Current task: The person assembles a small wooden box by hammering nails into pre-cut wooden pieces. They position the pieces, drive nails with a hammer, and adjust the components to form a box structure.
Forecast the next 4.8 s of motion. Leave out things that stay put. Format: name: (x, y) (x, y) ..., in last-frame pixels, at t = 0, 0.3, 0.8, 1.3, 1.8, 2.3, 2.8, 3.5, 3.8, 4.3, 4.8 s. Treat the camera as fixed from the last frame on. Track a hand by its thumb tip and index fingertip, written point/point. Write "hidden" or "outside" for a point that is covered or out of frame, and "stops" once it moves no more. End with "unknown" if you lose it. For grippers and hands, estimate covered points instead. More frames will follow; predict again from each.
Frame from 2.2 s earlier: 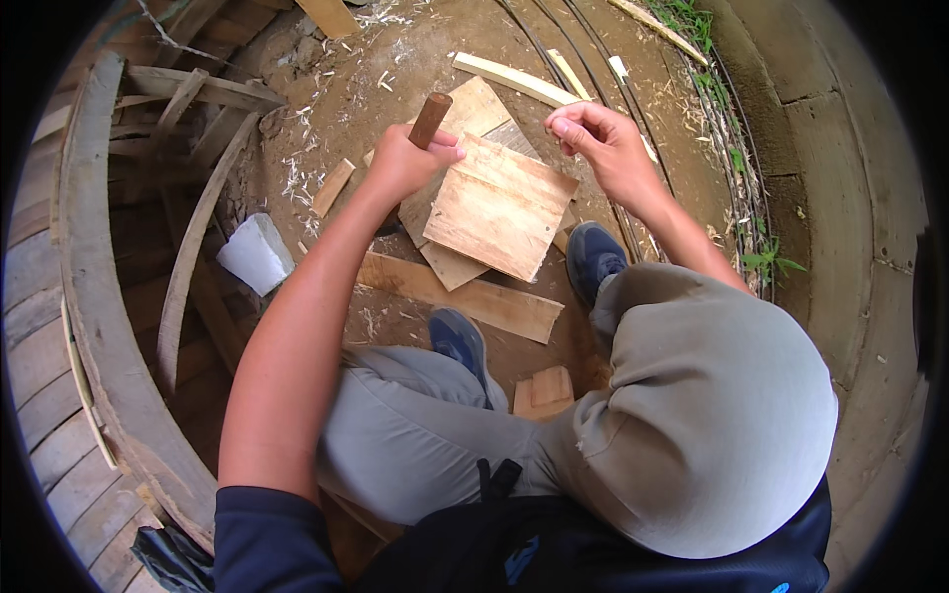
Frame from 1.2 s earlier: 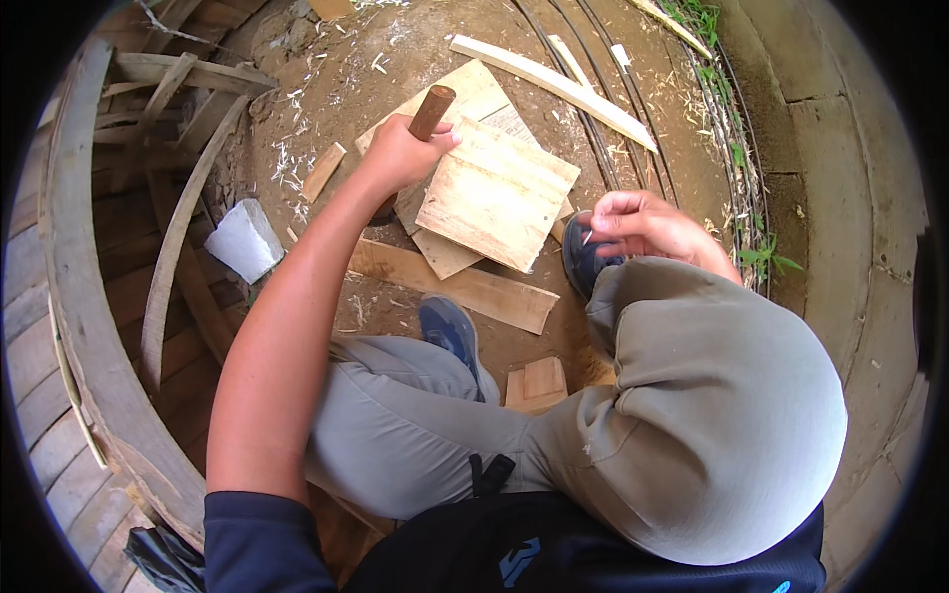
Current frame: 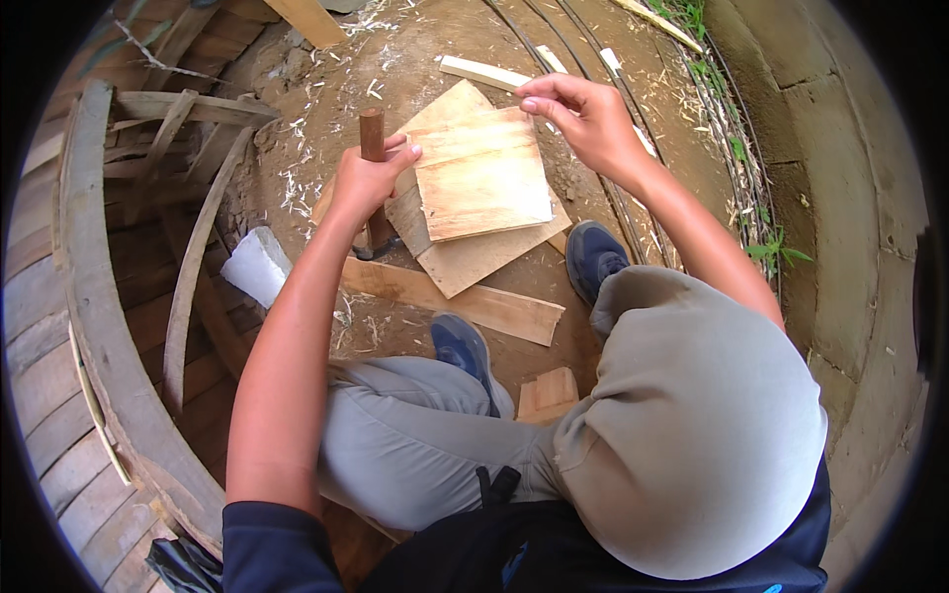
wooden-handled claw hammer: (374, 181) (329, 153) (355, 144) (408, 195) (443, 258) (445, 253) (684, 260) (709, 208) (698, 223) (690, 194) (544, 75)
small metal nail: (517, 95) (496, 90) hidden hidden hidden hidden (349, 96) (415, 127) (462, 120) (491, 130) (478, 126)
left hand: (417, 146)/(402, 151) (383, 101)/(380, 102) (423, 97)/(419, 107) (441, 176)/(437, 172) (470, 209)/(461, 186) (465, 254)/(468, 220) (332, 108)/(346, 96) (409, 129)/(406, 133) (456, 135)/(450, 131) (480, 130)/(481, 123) (473, 124)/(471, 120)
right hand: (528, 105)/(522, 97) (501, 89)/(497, 82) (415, 60)/outside (436, 156)/(419, 144) (454, 199)/(445, 192) (474, 212)/(473, 207) (728, 172)/(757, 192) (759, 219)/(762, 209) (723, 242)/(725, 236) (669, 229)/(682, 237) (514, 111)/(531, 103)

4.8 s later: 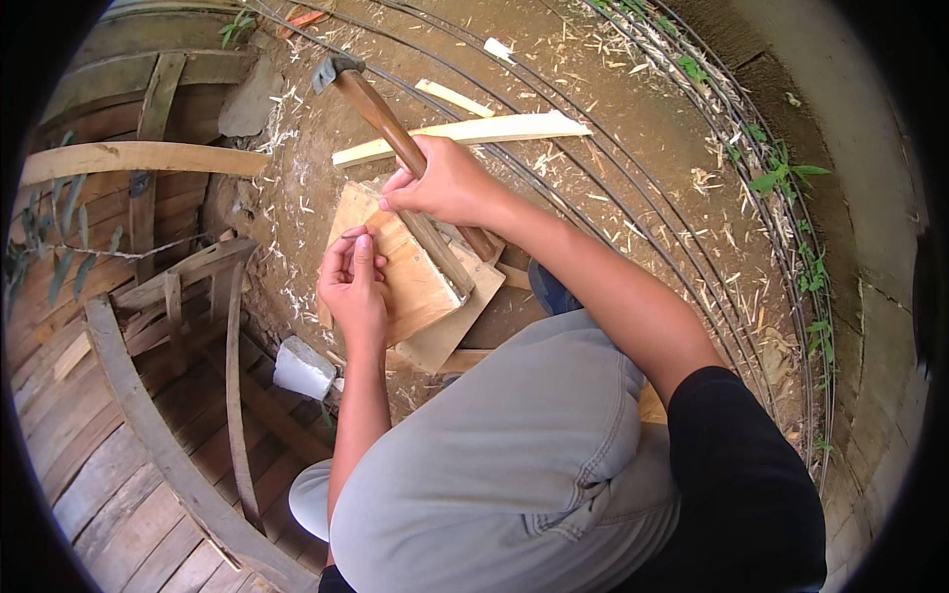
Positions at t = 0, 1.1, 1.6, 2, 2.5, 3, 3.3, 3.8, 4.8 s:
wooden-handled claw hammer: (400, 144) (427, 158) (426, 160) (425, 157) (423, 157) (427, 153) (443, 143) (463, 186) (450, 211)
small metal nail: (371, 231) (391, 219) (392, 220) (392, 221) (395, 219) (399, 208) (406, 203) (407, 202) (404, 195)
left hand: (362, 236)/(364, 227) (387, 230)/(386, 224) (386, 228)/(386, 221) (388, 226)/(386, 221) (394, 222)/(388, 213) (395, 217)/(395, 207) (400, 213)/(399, 203) stops
right hand: (389, 203)/(406, 178) (400, 206)/(416, 194) (400, 206)/(413, 203) (383, 214)/(419, 209) (391, 218)/(420, 184) (391, 208)/(413, 180) (411, 174)/(446, 162) (502, 238)/(507, 206) (492, 254)/(500, 223)

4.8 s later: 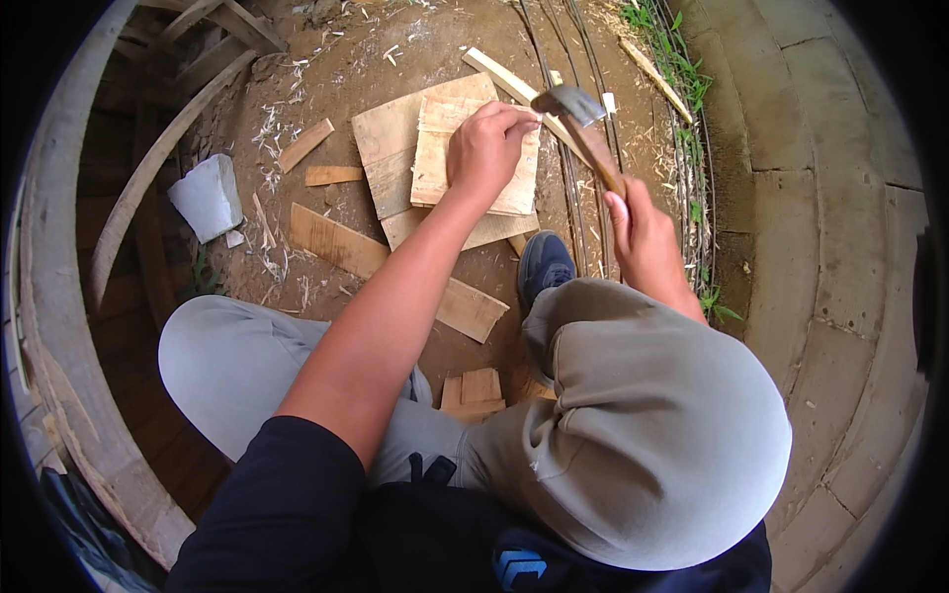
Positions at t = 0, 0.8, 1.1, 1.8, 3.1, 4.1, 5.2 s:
wooden-handled claw hammer: (599, 157) (595, 162) (593, 163) (609, 135) (573, 240) stops
left hand: (528, 125)/(528, 123) (528, 125)/(530, 123) (529, 127)/(532, 125) (448, 101)/(418, 85) (462, 107)/(430, 104) (451, 103)/(412, 103) (456, 104)/(417, 101)
right hand: (607, 199)/(618, 189) (605, 199)/(614, 188) (603, 201)/(612, 195) (591, 171)/(597, 158) (587, 218)/(591, 204) (453, 406)/(424, 366) (341, 346)/(318, 305)

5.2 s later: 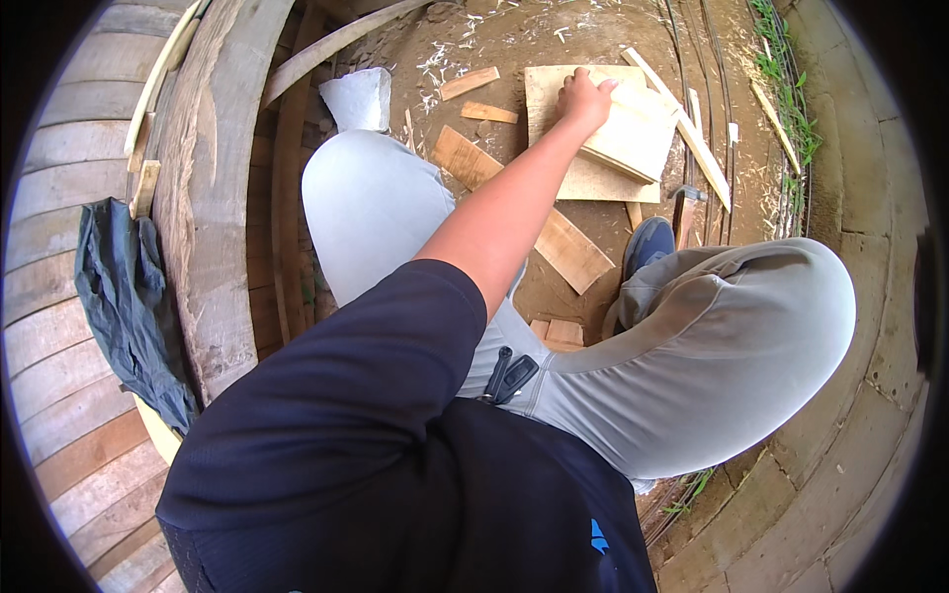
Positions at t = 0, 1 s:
right hand: (497, 196)/(490, 159) (741, 376)/(777, 301)

